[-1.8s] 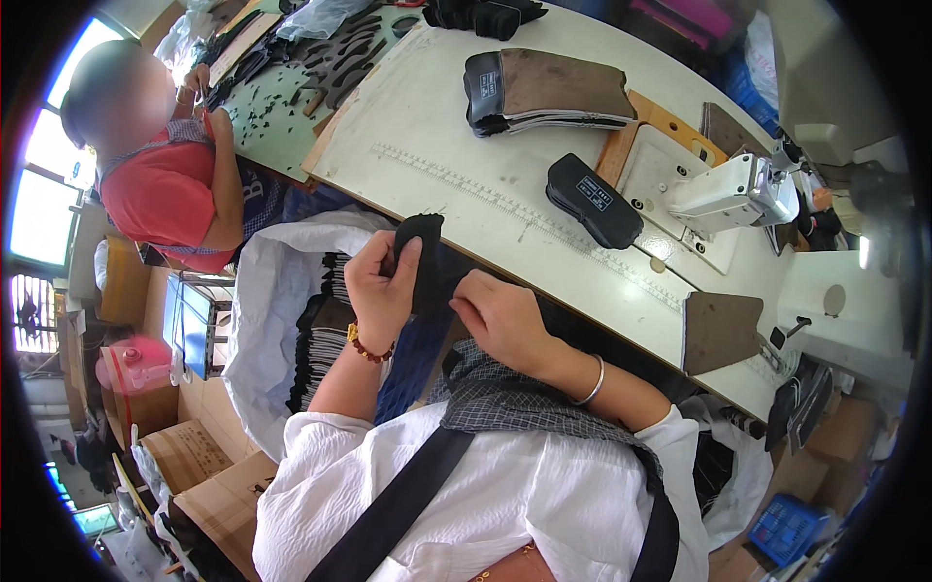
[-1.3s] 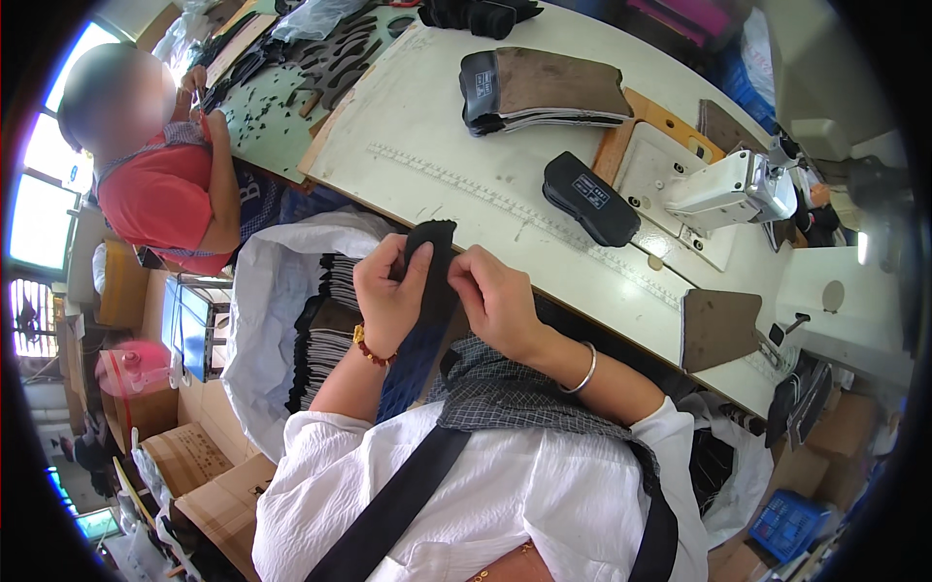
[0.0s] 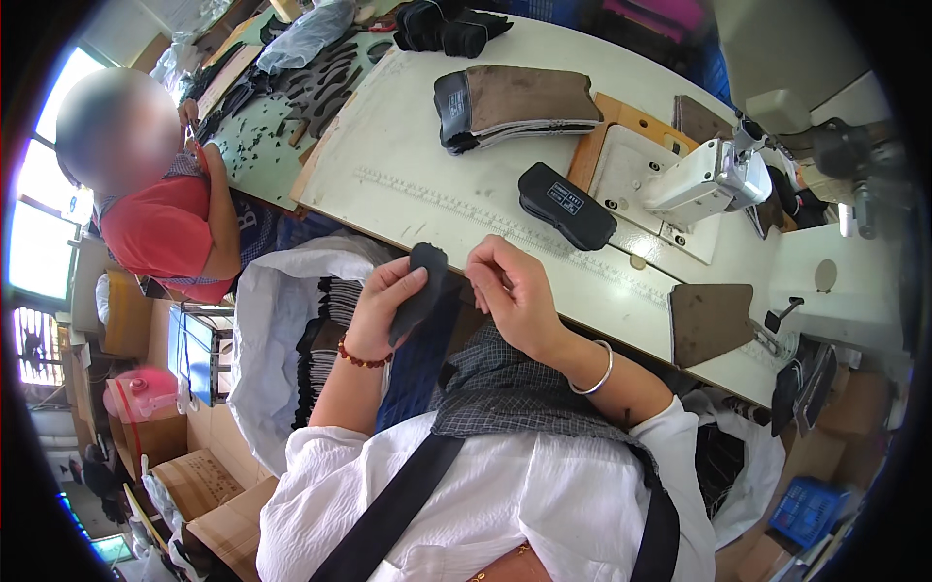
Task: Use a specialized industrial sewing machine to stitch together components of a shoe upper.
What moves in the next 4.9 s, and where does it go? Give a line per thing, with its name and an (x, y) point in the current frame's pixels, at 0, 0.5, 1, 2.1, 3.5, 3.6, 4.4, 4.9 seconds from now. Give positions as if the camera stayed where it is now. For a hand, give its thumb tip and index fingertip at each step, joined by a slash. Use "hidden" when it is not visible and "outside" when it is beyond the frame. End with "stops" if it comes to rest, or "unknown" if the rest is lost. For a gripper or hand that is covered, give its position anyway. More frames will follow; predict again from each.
black shoe upper patch: (421, 288) (511, 305) (629, 237) (686, 237) (682, 237) (679, 237) stops
brown fabric panel: (709, 322) (709, 322) (693, 323) (698, 259) (708, 254) (710, 253) (714, 254) (706, 255)
left hand: (415, 270)/(434, 265) (504, 301)/(524, 290) (604, 259)/(641, 237) (668, 213)/(699, 198) (669, 197)/(675, 192) (664, 199)/(669, 191) (668, 193)/(692, 186) (666, 193)/(685, 188)
right hand: (461, 269)/(466, 274) (528, 317)/(534, 303) (686, 311)/(696, 281) (712, 251)/(717, 220) (773, 236)/(770, 224) (771, 234)/(769, 224) (733, 245)/(746, 220) (720, 241)/(728, 221)

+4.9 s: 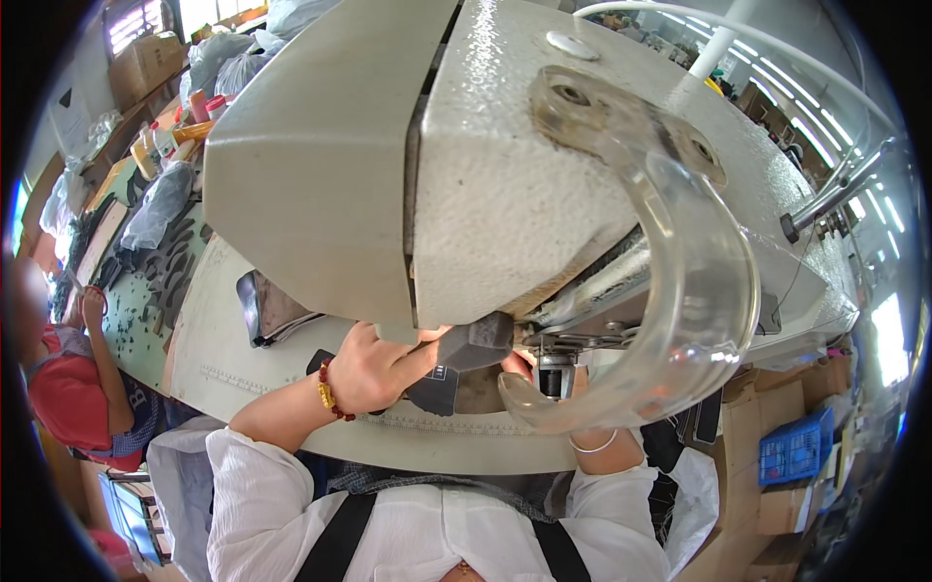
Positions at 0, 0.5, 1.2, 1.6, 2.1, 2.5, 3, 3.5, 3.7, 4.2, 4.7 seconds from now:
black shoe upper patch: (434, 387) (417, 375) (438, 394) (440, 394) (436, 397) (431, 386) hidden hidden hidden hidden hidden
left hand: (420, 354)/(432, 346) (415, 349)/(431, 334) (426, 371)/(448, 363) (433, 375)/(449, 363) (428, 377)/(444, 370) (423, 360)/(434, 353) (418, 341)/(428, 338) (419, 352)/(433, 351) (425, 353)/(438, 354) (425, 358)/(440, 357) (416, 354)/(425, 350)
right hand: (503, 363)/(504, 344) (463, 391)/(462, 349) (490, 404)/(478, 400) (489, 400)/(474, 393) (482, 409)/(465, 403) (501, 382)/(474, 374) (485, 362)/(459, 353) (489, 354)/(470, 347) (501, 355)/(479, 350) (511, 355)/(481, 352) (519, 356)/(490, 346)

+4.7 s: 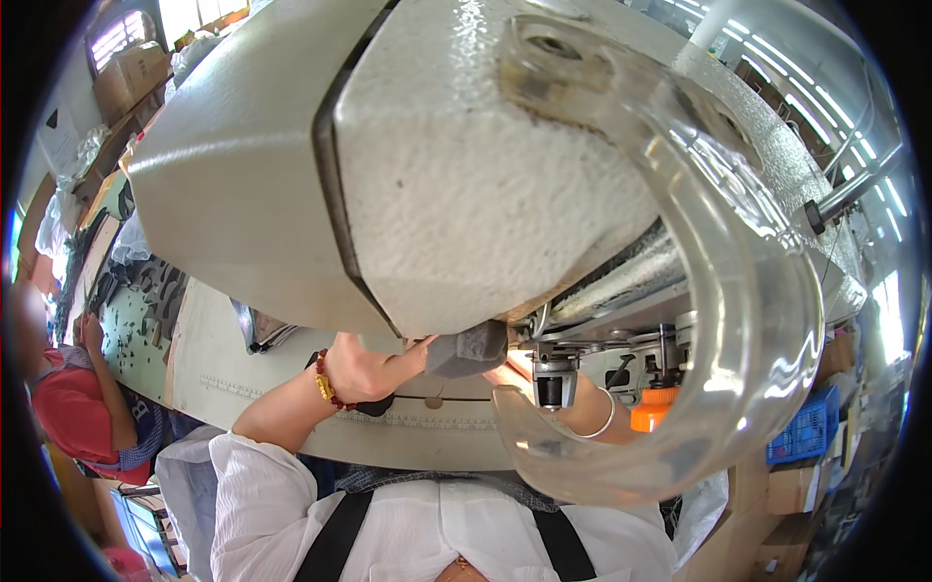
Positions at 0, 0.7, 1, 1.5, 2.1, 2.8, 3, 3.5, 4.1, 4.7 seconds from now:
brown fabric panel: hidden hidden hidden hidden hidden (311, 268) (285, 266) hidden hidden hidden
left hand: (414, 351)/(423, 347) (416, 339)/(421, 329) (410, 340)/(408, 331) (399, 330)/(410, 323) (352, 188)/(354, 172) (251, 268)/(255, 252) (236, 261)/(235, 243) (264, 295)/(265, 278) (491, 455)/(503, 457) (513, 461)/(520, 463)
right hand: (519, 348)/(489, 340) (523, 342)/(499, 329) (525, 344)/(501, 329) (527, 319)/(510, 302) (529, 356)/(510, 343) (568, 431)/(565, 420) (614, 442)/(614, 432) (606, 525)/(609, 526) (699, 506)/(687, 504) (587, 482)/(591, 491)

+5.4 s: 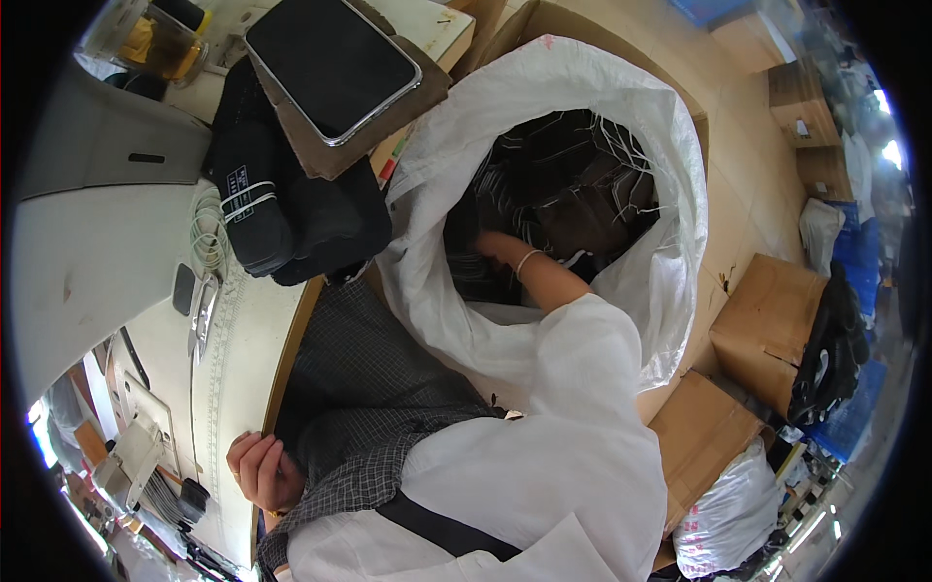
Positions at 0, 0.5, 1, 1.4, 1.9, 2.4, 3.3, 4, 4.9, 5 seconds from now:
stack of brown fabric panels: (466, 233) (471, 244) (467, 228) (463, 227) (477, 200) (543, 270) (448, 368) (491, 285) (168, 420) (168, 421)
left hand: (272, 444)/(276, 441) (273, 433)/(276, 430) (277, 424)/(277, 417) (276, 424)/(275, 418) (340, 418)/(337, 407) (449, 342)/(444, 254) (387, 323)/(424, 296) (473, 363)/(412, 262) (216, 392)/(184, 370) (215, 388)/(185, 365)
right hand: (463, 243)/(475, 239) (477, 277)/(466, 243) (454, 242)/(465, 232) (451, 239)/(451, 230) (474, 214)/(484, 201) (554, 296)/(550, 237) (442, 354)/(419, 321) (564, 267)/(517, 231) (176, 367)/(154, 323) (169, 363)/(149, 332)

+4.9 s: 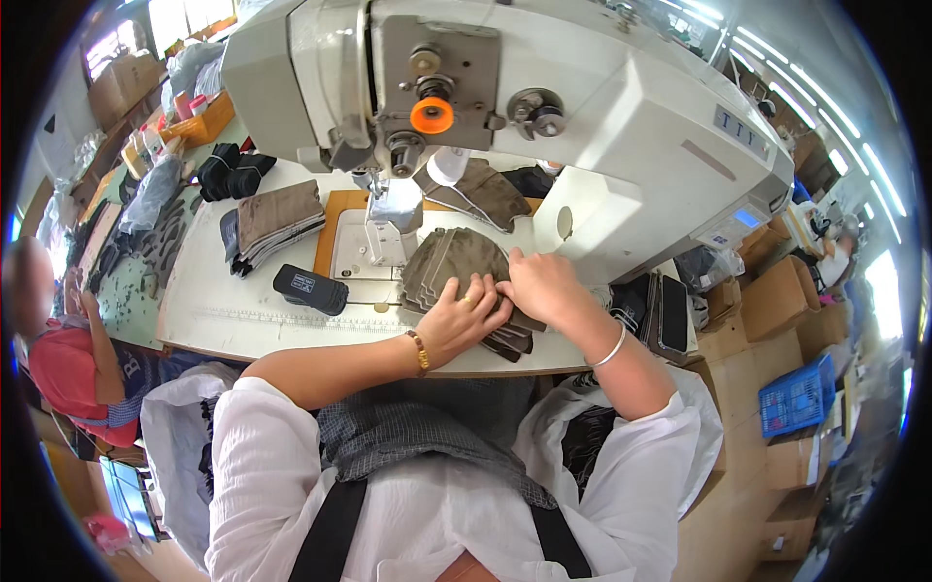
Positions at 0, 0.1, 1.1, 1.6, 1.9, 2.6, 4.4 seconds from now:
stack of brown fabric panels: (463, 284) (459, 283) (430, 279) (393, 264) stops
black shoe upper patch: (310, 288) (310, 288) (310, 288) (323, 294) (324, 296) (325, 252) (374, 268)
brown fabric panel: hidden hidden (478, 279) (466, 277) (420, 269) (427, 267) (420, 278)
left hand: (481, 322)/(505, 297) (482, 321)/(505, 296) (415, 345)/(425, 319) (309, 312)/(314, 293) (310, 312)/(314, 295) (310, 259)/(325, 227) (363, 246)/(369, 234)
right hand: (498, 288)/(518, 265) (498, 281)/(516, 263) (497, 256)/(496, 250) (481, 242)/(475, 226) (424, 227)/(414, 228) (443, 244)/(430, 229) (448, 263)/(440, 251)

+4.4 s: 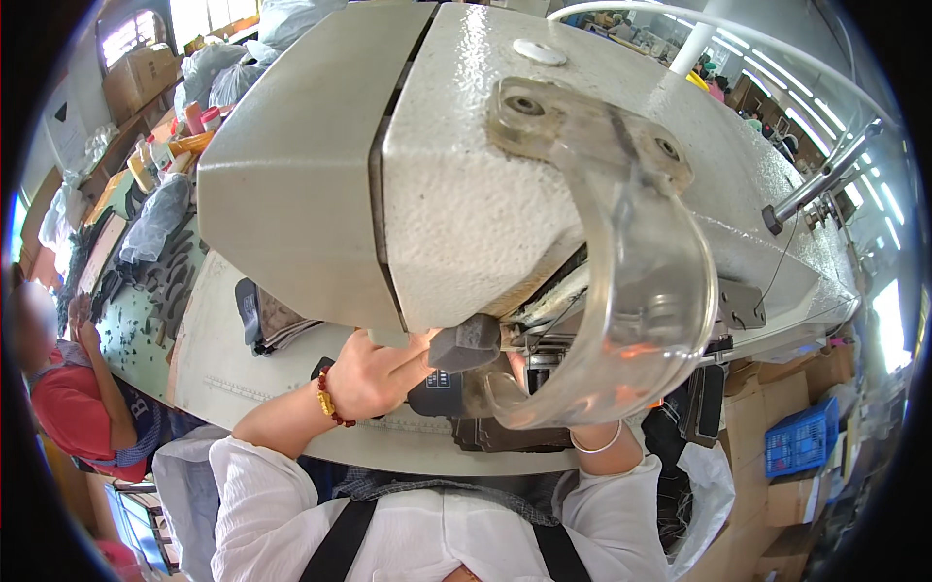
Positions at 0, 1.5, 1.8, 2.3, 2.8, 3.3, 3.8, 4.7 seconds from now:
black shoe upper patch: (435, 387) (421, 374) (431, 387) (434, 393) (429, 396) (430, 382) hidden hidden
left hand: (420, 359)/(430, 349) (419, 359)/(431, 340) (419, 379)/(437, 363) (422, 366)/(441, 354) (423, 379)/(442, 367) (413, 351)/(423, 350) (426, 343)/(433, 334) (424, 362)/(436, 362)
right hand: (512, 371)/(507, 364) (481, 410)/(471, 395) (483, 411)/(473, 399) (481, 407)/(468, 400) (468, 421)/(457, 415) (482, 395)/(458, 379) (480, 370)/(471, 372) (494, 364)/(471, 351)

